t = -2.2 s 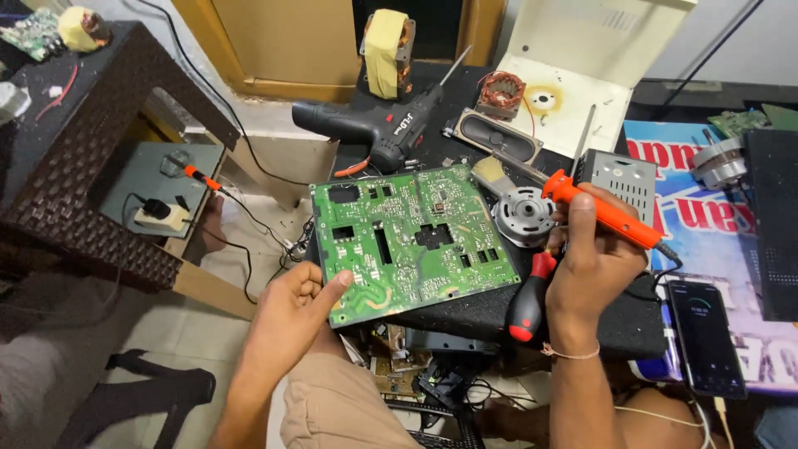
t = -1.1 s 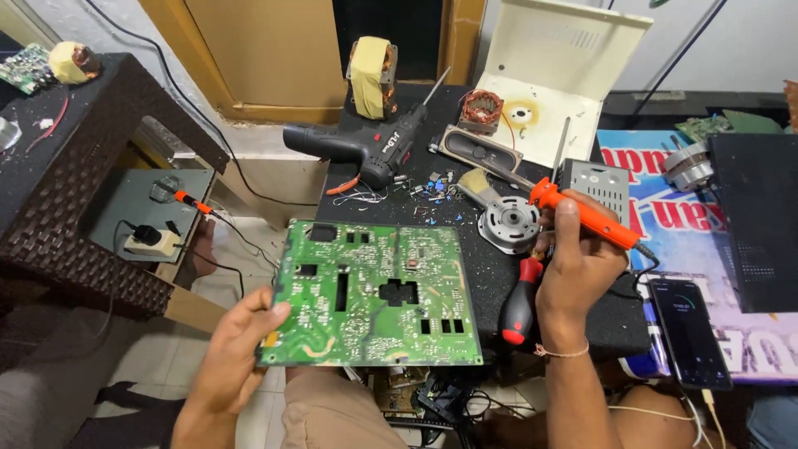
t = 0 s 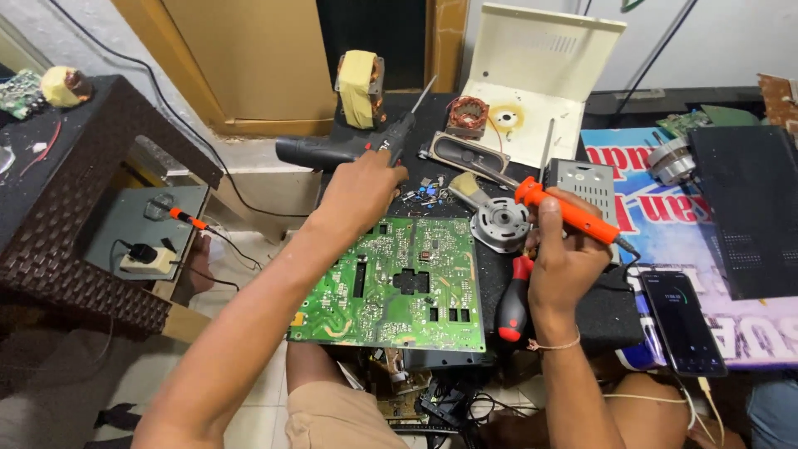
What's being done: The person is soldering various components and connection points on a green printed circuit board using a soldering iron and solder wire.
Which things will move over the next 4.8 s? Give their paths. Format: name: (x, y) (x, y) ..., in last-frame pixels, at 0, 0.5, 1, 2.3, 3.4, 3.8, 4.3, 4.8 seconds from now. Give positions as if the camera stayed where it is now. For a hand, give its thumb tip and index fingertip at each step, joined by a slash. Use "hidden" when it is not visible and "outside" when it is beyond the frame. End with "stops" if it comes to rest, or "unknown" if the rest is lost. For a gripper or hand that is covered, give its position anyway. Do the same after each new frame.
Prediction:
left hand: (390, 193)/(397, 181) (397, 178)/(397, 180) (399, 183)/(402, 174) (418, 175)/(418, 175) (409, 179)/(416, 183) (417, 204)/(422, 189) (410, 183)/(419, 167) (406, 203)/(404, 199)

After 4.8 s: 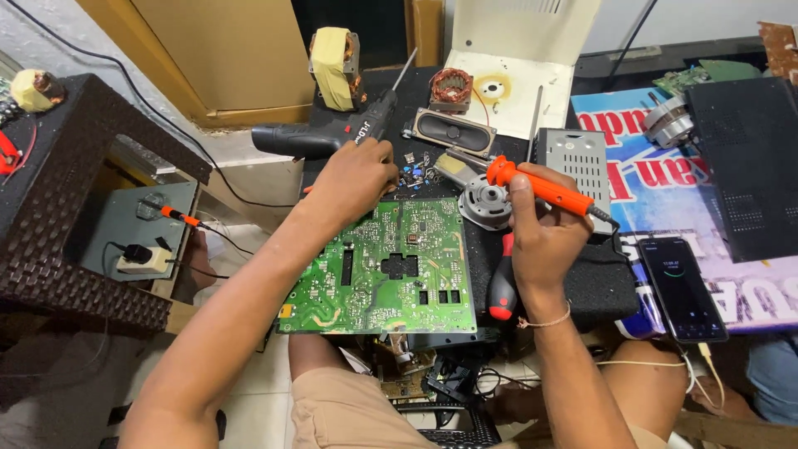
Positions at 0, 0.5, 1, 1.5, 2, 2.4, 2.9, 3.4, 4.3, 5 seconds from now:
orange soldering iron: (512, 176) (507, 177) (500, 182) (488, 196) (478, 203) (476, 205) (477, 204) (467, 223) (458, 229) (464, 223)
short piece of solder wire: hidden hidden (392, 240) (308, 243) (316, 257) (340, 246) (335, 251) (362, 274) (274, 291) (270, 297)
left hand: (390, 187)/(388, 183) (390, 205)/(382, 203) (374, 242)/(381, 240) (302, 249)/(303, 236) (304, 268)/(311, 257) (326, 253)/(335, 243) (326, 259)/(328, 251) (352, 279)/(360, 271) (265, 298)/(269, 287) (263, 305)/(265, 294)
right hand: (515, 178)/(520, 167) (511, 179)/(518, 170) (502, 182)/(508, 171) (489, 192)/(493, 184) (487, 200)/(487, 196) (485, 202)/(484, 199) (486, 201)/(485, 198) (469, 210)/(469, 209) (465, 219)/(462, 218) (471, 213)/(470, 213)

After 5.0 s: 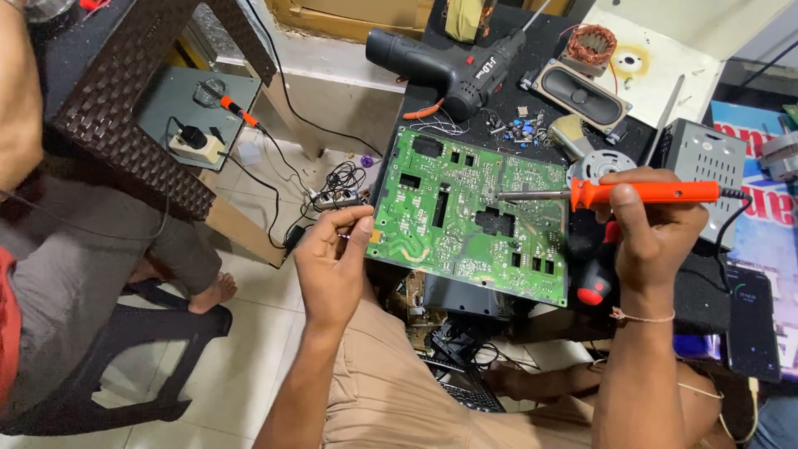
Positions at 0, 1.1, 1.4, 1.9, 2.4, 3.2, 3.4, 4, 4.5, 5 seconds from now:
orange soldering iron: (601, 193) (651, 179) (652, 177) (656, 183) (657, 174) (647, 167) (638, 162) (623, 161) stops
short piece of solder wire: (377, 213) (457, 194) (499, 165) (529, 167) (530, 151) (532, 157) (529, 155) (521, 146) stops
left hand: (370, 219)/(370, 209) (447, 202)/(453, 184) (488, 169)/(499, 159) (522, 165)/(529, 161) (516, 150)/(525, 143) (523, 156)/(533, 151) (521, 154)/(530, 147) (508, 145)/(520, 136) (510, 144)/(519, 133) (511, 153)/(521, 141)
right hand: (619, 185)/(609, 185) (690, 162)/(657, 167) (690, 164)/(657, 167) (689, 162)/(658, 172) (693, 159)/(660, 168) (678, 154)/(652, 161) (664, 152)/(644, 156) (636, 152)/(632, 152) (636, 155)/(628, 157) (650, 154)/(635, 159)

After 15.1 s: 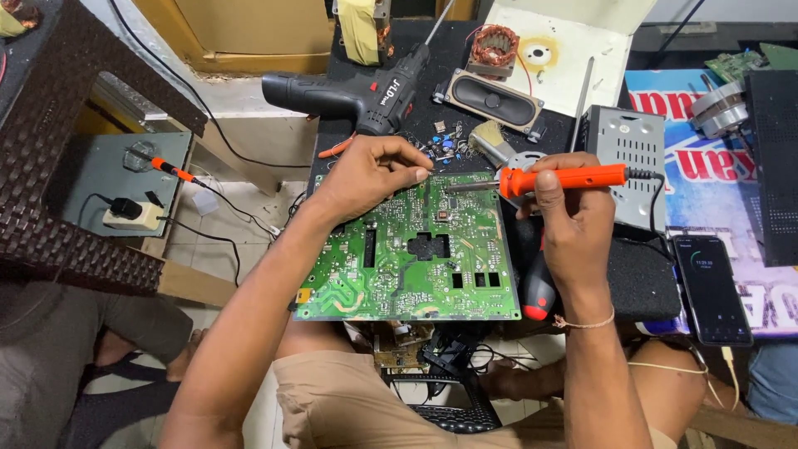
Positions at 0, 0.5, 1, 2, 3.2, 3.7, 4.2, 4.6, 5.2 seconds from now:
orange soldering iron: (530, 182) (526, 183) (536, 180) (548, 176) (542, 178) (529, 182) stops
short piece of solder wire: (436, 173) (437, 179) (443, 184) (452, 188) (448, 184) stops
left hand: (425, 173)/(431, 159) (429, 179)/(436, 166) (434, 188)/(442, 175) (439, 192)/(450, 182) (435, 189)/(442, 180) (432, 186)/(439, 175) stops
right hand: (546, 170)/(537, 173) (540, 171)/(536, 172) (550, 168)/(542, 170) (565, 164)/(556, 166) (558, 166)/(549, 167) (540, 170)/(536, 174) stops

